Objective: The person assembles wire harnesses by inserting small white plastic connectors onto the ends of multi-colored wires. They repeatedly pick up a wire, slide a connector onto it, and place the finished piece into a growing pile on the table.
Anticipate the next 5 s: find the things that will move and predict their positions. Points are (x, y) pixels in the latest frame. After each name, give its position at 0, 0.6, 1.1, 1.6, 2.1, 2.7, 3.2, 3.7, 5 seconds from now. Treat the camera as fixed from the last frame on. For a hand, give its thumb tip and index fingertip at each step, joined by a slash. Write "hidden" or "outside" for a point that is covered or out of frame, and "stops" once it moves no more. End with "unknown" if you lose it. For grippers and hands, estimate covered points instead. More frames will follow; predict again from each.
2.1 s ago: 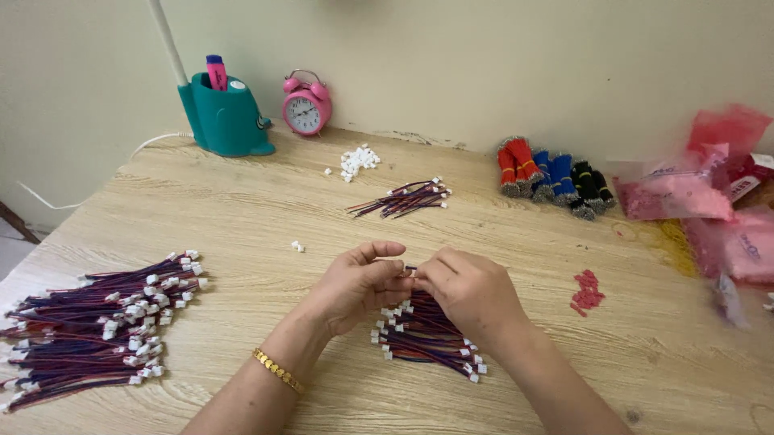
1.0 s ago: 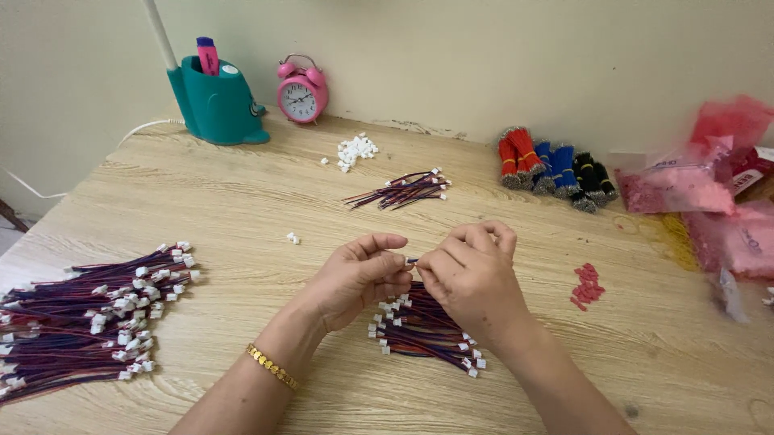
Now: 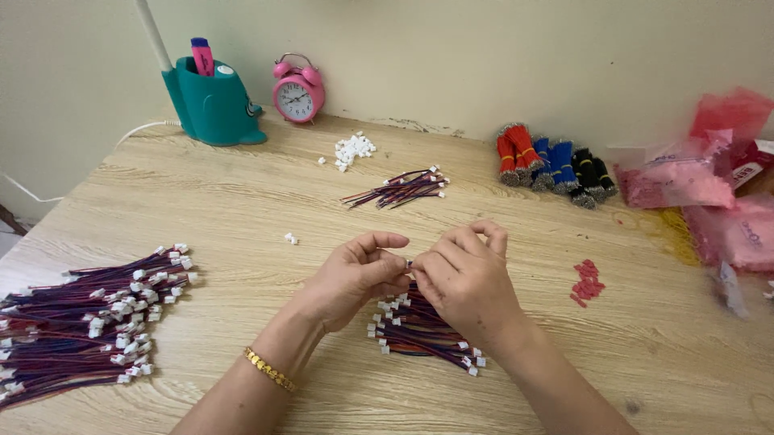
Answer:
multi-colored wire harness: (411, 265) (441, 280) hidden hidden hidden hidden hidden hidden hidden
multi-colored wire harness: hidden hidden (410, 196) (449, 183) (450, 200) (424, 235) (417, 260) (419, 264) (412, 272)
multi-colored wire harness: hidden hidden (391, 200) (388, 234) stops
left hand: (405, 264)/(404, 245) (400, 277)/(413, 273) (400, 274)/(407, 277) (389, 259)/(399, 249) (379, 244)/(385, 228) (384, 235)/(387, 208) (418, 260)/(426, 253) (418, 267)/(423, 263) (404, 280)/(410, 278)
right hand: (412, 264)/(419, 268) (458, 200)/(455, 197) (429, 198)/(431, 206) (479, 174)/(487, 171) (477, 199)/(484, 194) (448, 233)/(452, 220) (429, 266)/(427, 251) (425, 264)/(419, 260) (415, 274)/(411, 273)

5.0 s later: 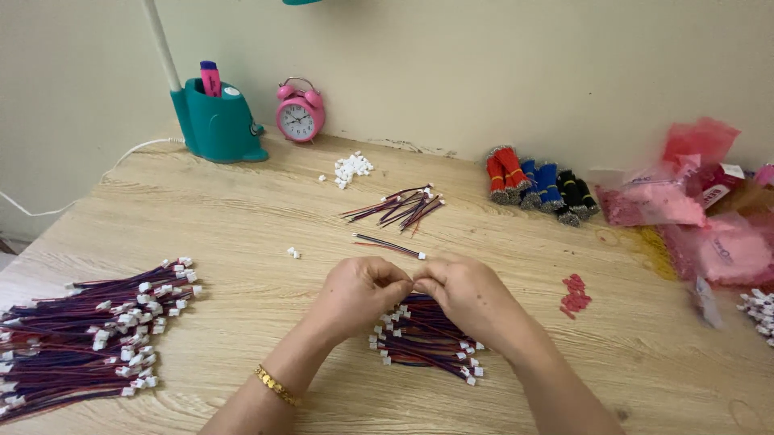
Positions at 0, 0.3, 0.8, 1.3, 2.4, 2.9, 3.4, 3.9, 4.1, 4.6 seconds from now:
small white plastic connector: (296, 255) (296, 255) (296, 255) (296, 255) hidden hidden (363, 252) (400, 257) (399, 260) (401, 263)
left hand: (404, 290)/(410, 288) (393, 262)/(402, 260) (405, 274)/(407, 273) (408, 264)/(411, 265) (336, 237)/(339, 231) (296, 259)/(298, 253) (370, 261)/(373, 252) (400, 258)/(404, 252) stops
right hand: (416, 283)/(411, 282) (437, 273)/(437, 281) (436, 275)/(433, 286) (427, 268)/(424, 278) (416, 272)/(417, 283) stops

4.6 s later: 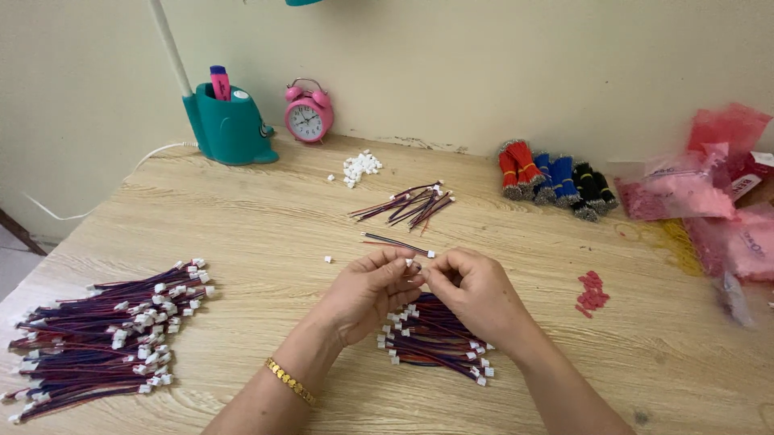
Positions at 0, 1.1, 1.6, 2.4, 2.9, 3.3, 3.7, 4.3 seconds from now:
right hand: (425, 272)/(426, 276) (428, 273)/(427, 279) (429, 277)/(430, 282) (431, 283)/(433, 289) (429, 277)/(427, 282) (426, 277)/(422, 279) (427, 273)/(426, 276) (410, 280)/(403, 279)

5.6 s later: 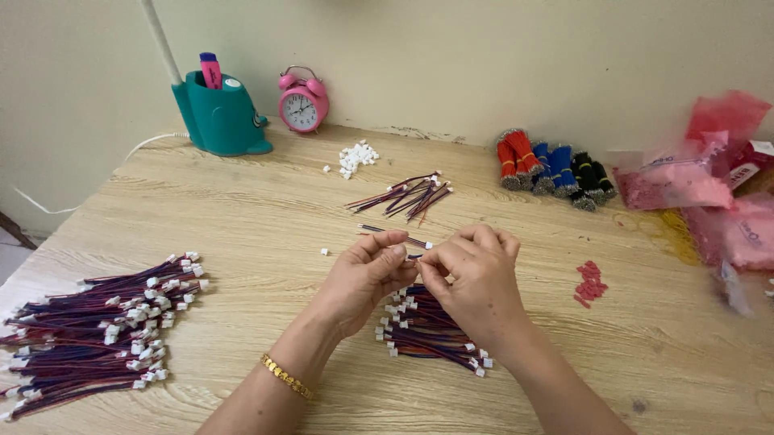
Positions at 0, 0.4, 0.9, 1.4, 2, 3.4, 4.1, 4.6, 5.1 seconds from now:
multi-colored wire harness: (415, 257) (415, 259) (423, 252) (444, 284) hidden hidden hidden hidden hidden
multi-colored wire harness: (394, 233) (394, 233) (394, 233) (394, 233) (411, 245) (431, 243) (419, 264) (419, 259) (410, 269)
left hand: (401, 248)/(404, 238) (403, 251)/(408, 239) (402, 250)/(407, 243) (417, 267)/(413, 273) (403, 242)/(398, 213) (385, 258)/(390, 258) (398, 248)/(408, 258) (406, 258)/(407, 260) (400, 269)/(403, 263)
right hand: (423, 260)/(423, 268) (418, 260)/(422, 269) (438, 254)/(432, 251) (447, 252)/(445, 243) (428, 247)/(429, 244) (476, 233)/(475, 242) (430, 260)/(431, 274) (432, 257)/(428, 274) (416, 267)/(412, 269)

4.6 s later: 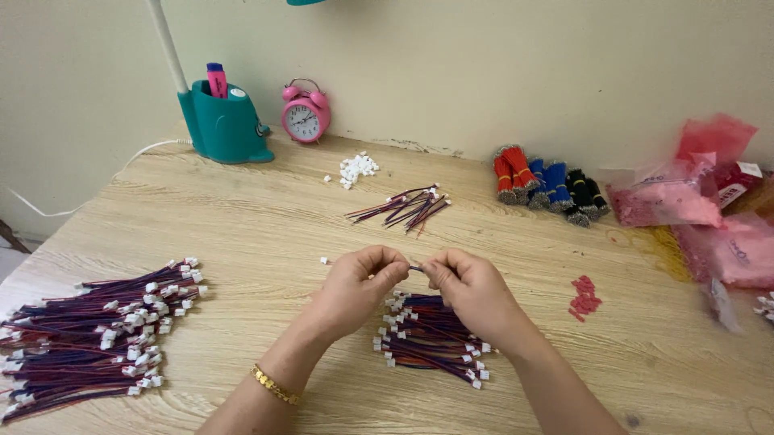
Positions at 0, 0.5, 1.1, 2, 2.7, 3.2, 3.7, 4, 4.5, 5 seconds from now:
multi-colored wire harness: (417, 268) (408, 278) (407, 280) (414, 278) (422, 280) stops
small white plastic connector: (324, 260) (324, 260) (321, 261) hidden (413, 278) stops
left hand: (405, 267)/(406, 269) (399, 277)/(401, 271) (324, 269)/(323, 257) (395, 259)/(406, 262) (406, 266)/(414, 269) (408, 269)/(415, 271) (410, 274)/(418, 273) (408, 271)/(413, 264) (411, 272)/(414, 281) (413, 273)/(416, 281)
right hand: (431, 266)/(426, 283) (414, 275)/(410, 277) (413, 278)/(408, 286) (421, 281)/(419, 286) (427, 281)/(431, 287) (430, 285)/(435, 292) (428, 285)/(429, 291) (430, 282)/(424, 288) stops

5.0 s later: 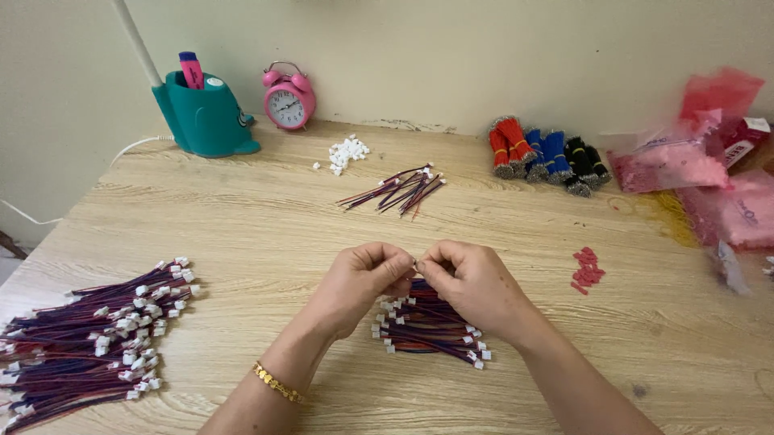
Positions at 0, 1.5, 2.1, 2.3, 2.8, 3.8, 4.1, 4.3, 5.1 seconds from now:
multi-colored wire harness: (418, 266) (408, 249) (411, 252) (411, 253) (411, 254) (413, 261) (427, 275) stops
small white plastic connector: (414, 263) (396, 248) (400, 252) (401, 252) (400, 253) (408, 260) (404, 257) (401, 256) (388, 249)
left hand: (408, 257)/(412, 265) (389, 241)/(399, 241) (393, 246)/(401, 241) (393, 246)/(401, 242) (393, 248)/(400, 244) (401, 255)/(406, 251) (407, 266)/(411, 260) (413, 273)/(412, 270) (428, 293)/(412, 268)
right hand: (424, 264)/(421, 272) (406, 266)/(413, 266) (417, 254)/(424, 263) (420, 251)/(425, 263) (420, 251)/(424, 265) (417, 257)/(424, 265) (447, 262)/(447, 262) (449, 267)/(438, 267) (440, 186)/(436, 192)

